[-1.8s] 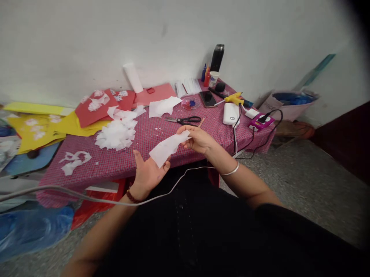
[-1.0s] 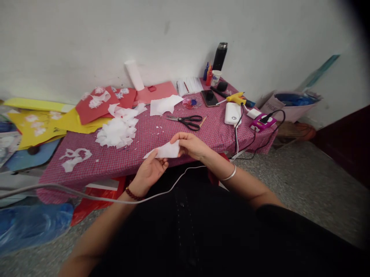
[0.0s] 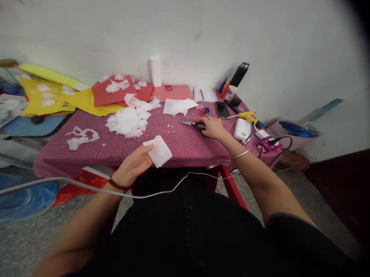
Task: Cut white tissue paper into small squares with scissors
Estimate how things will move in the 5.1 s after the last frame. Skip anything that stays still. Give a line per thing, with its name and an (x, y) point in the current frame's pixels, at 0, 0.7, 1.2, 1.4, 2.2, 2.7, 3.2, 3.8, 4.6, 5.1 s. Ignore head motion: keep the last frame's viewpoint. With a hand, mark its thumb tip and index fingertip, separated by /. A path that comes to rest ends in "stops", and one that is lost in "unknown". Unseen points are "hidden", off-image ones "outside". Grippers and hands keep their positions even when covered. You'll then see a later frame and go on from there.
black-handled scissors: (195, 124) (177, 161) (179, 161) (181, 160) (183, 157) (186, 156) (181, 157) (179, 159) (181, 157) (182, 154)
white tissue paper strip: (158, 151) (137, 141) (138, 139) (140, 139) (149, 141) (158, 146) (153, 142) (154, 145) (168, 161) (153, 151)
left hand: (155, 145)/(157, 137) (138, 137)/(134, 127) (142, 139)/(134, 123) (144, 139)/(132, 120) (156, 147)/(148, 126) (166, 155)/(161, 136) (149, 139)/(145, 125) (157, 146)/(150, 128) (170, 156)/(169, 146) (155, 148)/(154, 141)
right hand: (202, 129)/(201, 121) (192, 169)/(169, 167) (191, 166)/(170, 168) (191, 164)/(171, 167) (193, 163)/(173, 163) (195, 159)/(177, 163) (190, 164)/(178, 167) (189, 164)/(174, 168) (187, 162)/(176, 170) (190, 159)/(176, 161)

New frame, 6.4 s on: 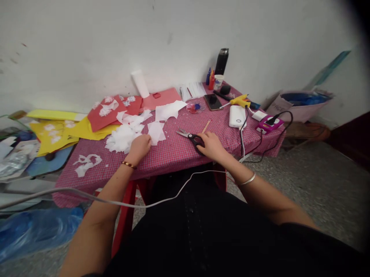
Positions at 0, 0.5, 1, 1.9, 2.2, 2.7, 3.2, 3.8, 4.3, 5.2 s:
black-handled scissors: (194, 138) (194, 139) (193, 137) (193, 137) (193, 137) (193, 137) (193, 137) (193, 137) (194, 139) (185, 160)
white tissue paper strip: (140, 134) (139, 135) (147, 139) (168, 150) (167, 152) (166, 162) (167, 158) (169, 150) (148, 147) (136, 147)
right hand: (198, 145)/(197, 136) (197, 145)/(196, 138) (188, 142)/(185, 132) (179, 147)/(180, 146) (180, 147)/(179, 145) (185, 149)/(185, 150) (187, 148)/(188, 150) (183, 155)/(171, 151) (205, 146)/(200, 140) (203, 166)/(182, 165)

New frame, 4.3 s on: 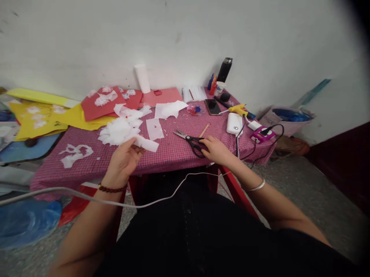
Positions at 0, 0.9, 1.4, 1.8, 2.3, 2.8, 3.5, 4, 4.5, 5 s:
black-handled scissors: (192, 140) (185, 160) (180, 166) stops
white tissue paper strip: (146, 143) (134, 142) (141, 145) (150, 149) (153, 149) (152, 151) (156, 152) (155, 151) (150, 147) (149, 148)
left hand: (136, 138)/(134, 136) (124, 135)/(125, 131) (131, 136)/(130, 133) (140, 140)/(140, 140) (143, 141)/(141, 144) (146, 142)/(147, 143) (159, 150)/(161, 142) (146, 142)/(151, 141) (144, 139)/(150, 140) (145, 142)/(152, 144)
right hand: (202, 148)/(198, 142) (203, 167)/(181, 165) (197, 172)/(175, 172) (197, 169)/(176, 170) (193, 170)/(176, 173) (195, 169)/(172, 175) (192, 164)/(182, 179) (191, 166)/(182, 175) (195, 166)/(172, 174) (195, 167)/(172, 174)

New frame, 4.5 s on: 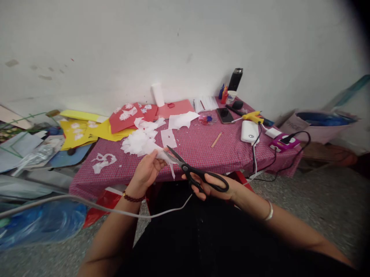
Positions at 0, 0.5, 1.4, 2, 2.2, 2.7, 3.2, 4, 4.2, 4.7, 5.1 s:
white tissue paper strip: (165, 156) (164, 157) (163, 158) (163, 159) (163, 160) (166, 159) (164, 156) (170, 157) (170, 161) (175, 161) (177, 163)
left hand: (160, 149)/(165, 150) (161, 152)/(167, 153) (164, 154)/(168, 156) (162, 151)/(166, 156) (162, 151)/(165, 156) (166, 155)/(169, 158) (167, 157)/(164, 156) (173, 157)/(171, 162) (172, 157)/(170, 159) (177, 161)/(176, 156) (181, 166)/(180, 160)
right hand: (208, 175)/(185, 182) (208, 176)/(185, 183) (207, 176)/(184, 183) (206, 177)/(184, 184) (206, 177)/(184, 183) (207, 176)/(183, 182) (206, 175)/(184, 183) (200, 176)/(183, 179) stops

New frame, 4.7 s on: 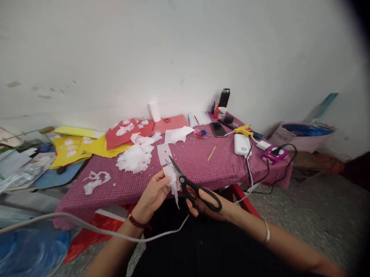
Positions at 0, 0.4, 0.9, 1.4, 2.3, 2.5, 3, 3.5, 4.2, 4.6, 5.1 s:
black-handled scissors: (188, 185) (189, 188) (207, 168) (212, 167) (202, 166) (214, 170) stops
white tissue paper strip: (172, 178) (173, 180) (161, 183) (131, 123) (127, 134) stops
white tissue paper strip with a small hole: (164, 153) (164, 153) (164, 153) (164, 153) (155, 151) (160, 159) (181, 171) (188, 171) (189, 170) (191, 171) (185, 164)
left hand: (174, 178)/(173, 172) (178, 183)/(178, 177) (162, 171)/(162, 172) (145, 133)/(145, 128) (150, 151)/(152, 147) (148, 158)/(151, 146) (166, 161)/(170, 162) (179, 171)/(178, 166) (173, 169)/(172, 166) (176, 171)/(174, 171) (172, 168)/(167, 160)
right hand: (200, 191)/(183, 196) (197, 192)/(190, 201) (207, 178)/(199, 172) (204, 175)/(201, 164) (210, 171)/(206, 164) (201, 169)/(194, 167) (192, 172)/(188, 170) (198, 172)/(200, 170) (206, 164)/(202, 165) (210, 169)/(211, 171) (207, 168)/(204, 174)

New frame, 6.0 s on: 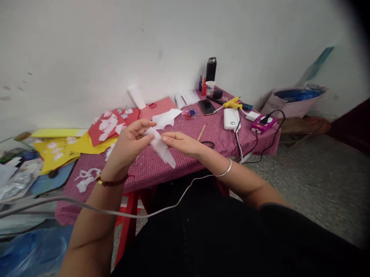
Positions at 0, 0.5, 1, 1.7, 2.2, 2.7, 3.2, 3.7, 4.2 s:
black-handled scissors: (198, 144) (198, 144) (198, 144) (190, 148) (194, 144) (178, 165) stops
white tissue paper strip with a small hole: (161, 147) (162, 144) (163, 144) (156, 150) (145, 150) (149, 149) (151, 148) (160, 151) (156, 151)
left hand: (157, 137)/(156, 125) (142, 135)/(160, 143) (166, 151)/(167, 155) (155, 152)/(152, 149) (144, 148)/(140, 147) (148, 149)/(146, 147) (153, 149)/(148, 146) (164, 154)/(157, 140) (164, 155)/(157, 139)
right hand: (159, 140)/(161, 148) (156, 131)/(164, 138) (155, 133)/(161, 140) (201, 155)/(195, 147) (196, 153)/(192, 146) (190, 170)/(176, 171) (190, 169)/(178, 173) (192, 164)/(178, 171) (192, 166)/(178, 173)

